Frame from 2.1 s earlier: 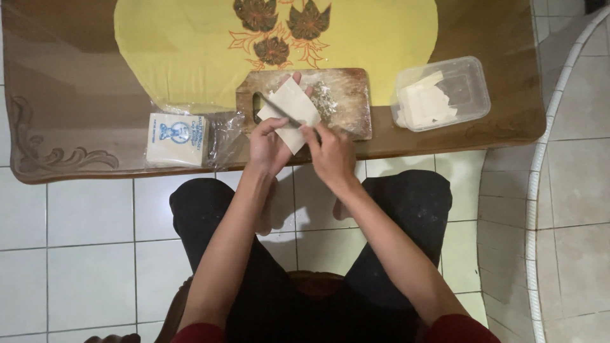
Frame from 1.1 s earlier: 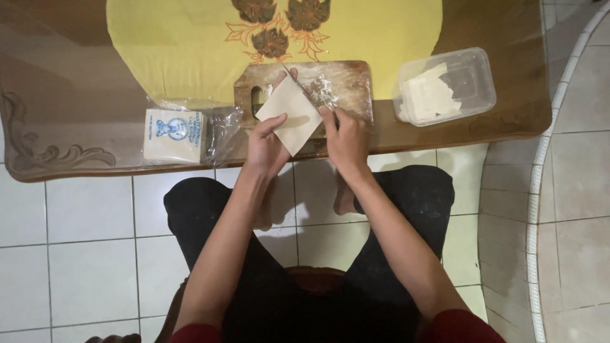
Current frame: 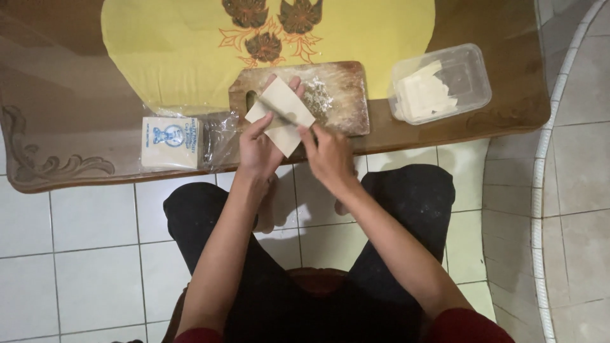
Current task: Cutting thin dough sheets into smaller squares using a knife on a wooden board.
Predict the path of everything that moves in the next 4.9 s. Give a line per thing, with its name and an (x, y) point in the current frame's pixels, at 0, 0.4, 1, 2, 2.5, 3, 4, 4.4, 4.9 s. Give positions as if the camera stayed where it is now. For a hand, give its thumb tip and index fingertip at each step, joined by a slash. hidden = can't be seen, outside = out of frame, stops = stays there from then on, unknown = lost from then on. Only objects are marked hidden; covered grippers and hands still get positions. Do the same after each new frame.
square stack of thin dough sheets: (280, 115) (283, 116) (286, 116) (314, 125) (300, 108) (303, 120) (279, 105) stops
black-handled kitchen knife: (295, 124) (314, 110) (312, 105) (376, 75) (367, 78) (363, 82) (313, 105) (298, 122) (309, 107)
left hand: (272, 98)/(289, 79) (280, 103)/(293, 84) (281, 112)/(290, 93) (296, 123)/(312, 108) (277, 110)/(292, 90) (297, 111)/(307, 112) (256, 96)/(285, 81) stops
right hand: (296, 128)/(305, 141) (311, 110)/(319, 121) (315, 108)/(324, 123) (334, 102)/(349, 77) (330, 112)/(349, 85) (346, 98)/(360, 80) (318, 112)/(333, 94) (302, 123)/(314, 104) (316, 113)/(328, 97)

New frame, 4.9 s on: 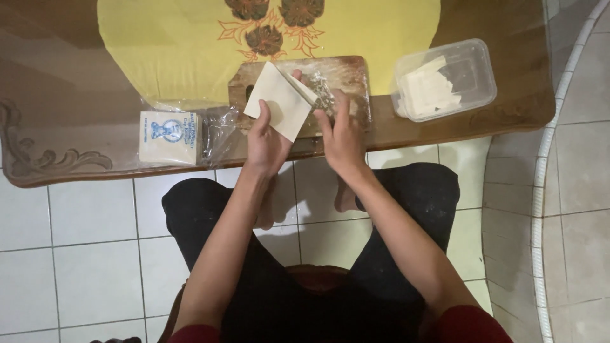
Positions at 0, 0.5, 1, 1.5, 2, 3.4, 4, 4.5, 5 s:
square stack of thin dough sheets: (280, 101) (281, 101) (278, 100) (280, 100) (284, 100) (309, 115) (287, 87) (281, 96) (283, 111)
black-handled kitchen knife: (311, 103) (311, 103) (298, 119) (308, 114) (320, 97) (373, 61) (306, 102) (296, 115) (304, 115)
left hand: (258, 88)/(288, 72) (257, 90)/(287, 72) (253, 87)/(283, 69) (258, 85)/(287, 69) (263, 83)/(295, 69) (305, 106)/(318, 107) (291, 99)/(294, 74) (283, 112)/(290, 105) (290, 105)/(291, 77)
right hand: (318, 109)/(331, 92) (317, 107)/(330, 88) (307, 123)/(316, 101) (313, 115)/(320, 96) (328, 98)/(344, 73) (332, 84)/(355, 63) (314, 109)/(317, 123) (308, 119)/(310, 125) (305, 120)/(317, 121)

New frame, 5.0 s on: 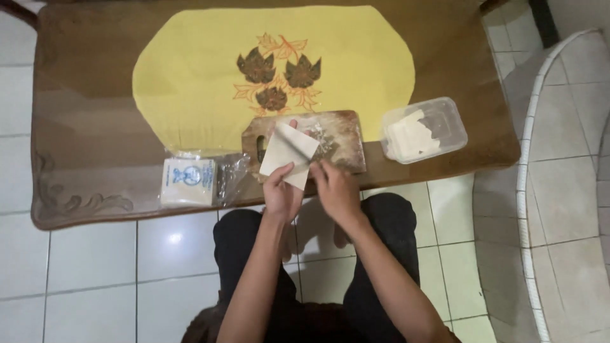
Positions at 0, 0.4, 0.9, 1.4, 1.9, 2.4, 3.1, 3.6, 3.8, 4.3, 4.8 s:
square stack of thin dough sheets: (289, 155) (292, 166) (290, 159) (292, 158) (297, 152) (299, 151) (297, 161) (303, 156) (323, 153) (315, 155) (297, 140)
black-handled kitchen knife: (307, 158) (322, 158) (332, 148) (316, 157) (320, 149) (312, 154) (336, 139) (351, 141) (372, 135) (356, 128) (332, 147)
left hand: (296, 151)/(295, 127) (296, 159)/(299, 135) (290, 157)/(288, 143) (297, 164)/(302, 150) (298, 162)/(309, 145) (301, 158)/(310, 145) (295, 160)/(305, 145) (296, 158)/(303, 136) (306, 164)/(313, 129) (316, 155)/(316, 148) (305, 149)/(302, 131)
right hand: (308, 163)/(317, 163) (325, 161)/(321, 170) (340, 151)/(337, 171) (319, 162)/(323, 177) (318, 154)/(324, 163) (313, 157)/(318, 168) (341, 150)/(334, 161) (325, 162)/(328, 164) (344, 148)/(345, 152) (346, 143)/(346, 146) (337, 151)/(345, 148)

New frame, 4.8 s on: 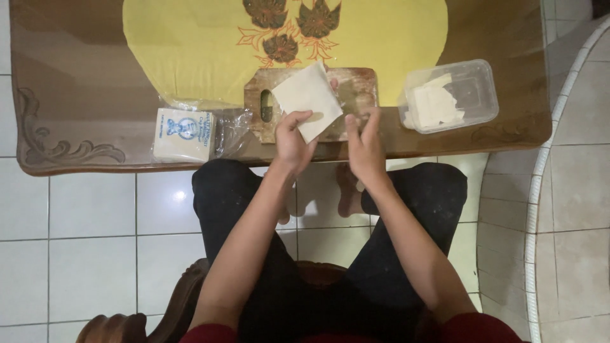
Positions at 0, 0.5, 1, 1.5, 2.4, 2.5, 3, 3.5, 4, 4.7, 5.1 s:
square stack of thin dough sheets: (307, 100) (307, 103) (301, 100) (295, 96) (311, 104) (312, 102) (314, 110) (312, 111) (327, 99) (311, 111) (306, 110)
black-handled kitchen knife: (345, 111) (321, 121) (332, 113) (333, 111) (341, 108) (345, 108) (357, 106) (343, 112) (390, 80) (348, 115) (322, 123)
left hand: (315, 111)/(313, 91) (320, 110)/(321, 91) (308, 115)/(306, 103) (298, 107)/(298, 92) (315, 87)/(319, 70) (314, 101)/(316, 87) (318, 105)/(326, 87) (313, 96)/(324, 77) (301, 99)/(318, 79) (315, 115)/(318, 105) (304, 121)/(309, 115)
right hand: (351, 115)/(359, 113) (332, 126)/(339, 112) (342, 115)/(351, 101) (345, 117)/(352, 103) (351, 114)/(357, 117) (348, 114)/(357, 115) (353, 110)/(363, 114) (357, 118)/(357, 124) (352, 93)/(359, 97) (356, 114)/(370, 104) (334, 125)/(352, 103)

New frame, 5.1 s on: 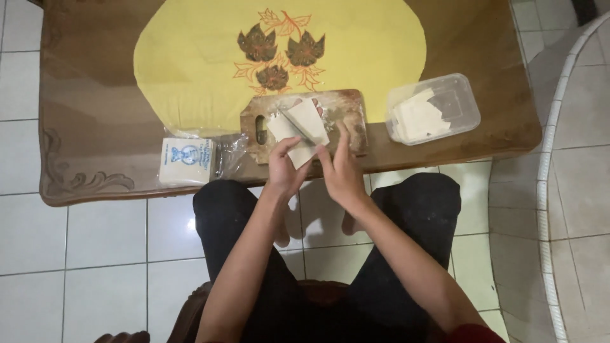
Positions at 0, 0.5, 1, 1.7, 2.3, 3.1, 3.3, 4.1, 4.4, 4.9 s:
black-handled kitchen knife: (310, 141) (318, 137) (331, 118) (327, 127) (321, 137) (309, 140) (321, 138) (323, 142) (323, 140) (350, 124)
left hand: (297, 142)/(302, 135) (301, 132)/(307, 125) (293, 114)/(301, 101) (286, 110)/(292, 101) (281, 111)/(293, 101) (281, 111)/(297, 104) (288, 112)/(300, 105) (284, 126)/(294, 119) (287, 123)/(298, 121) (301, 123)/(309, 121)
right hand: (320, 143)/(338, 121) (321, 137)/(341, 116) (341, 125)/(355, 107) (334, 132)/(348, 114) (330, 137)/(342, 117) (315, 142)/(326, 117) (321, 137)/(338, 109) (323, 141)/(344, 111) (321, 142)/(340, 111) (321, 139)/(328, 139)

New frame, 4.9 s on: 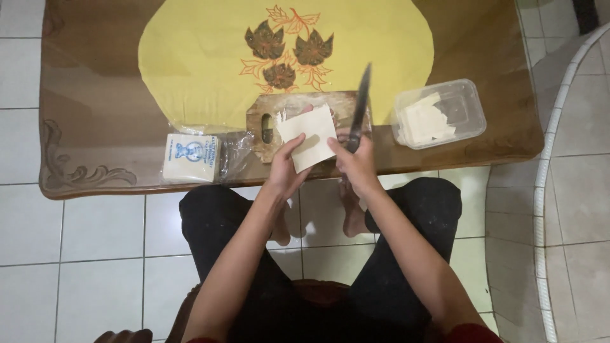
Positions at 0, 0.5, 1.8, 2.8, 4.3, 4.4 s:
square stack of thin dough sheets: (308, 137) (309, 141) (303, 148) (308, 133) (322, 142) (327, 139)
black-handled kitchen knife: (357, 124) (353, 120) (334, 126) (357, 125) (354, 119) (363, 118)
left hand: (309, 122)/(316, 120) (308, 143)/(318, 126) (305, 122)/(317, 114) (305, 138)/(307, 94) (390, 307)/(391, 314) (389, 302)/(390, 309)
right hand: (327, 138)/(334, 138) (329, 133)/(337, 132) (341, 127)/(344, 115) (331, 142)/(331, 145) (330, 134)/(338, 140) (336, 133)/(345, 139)

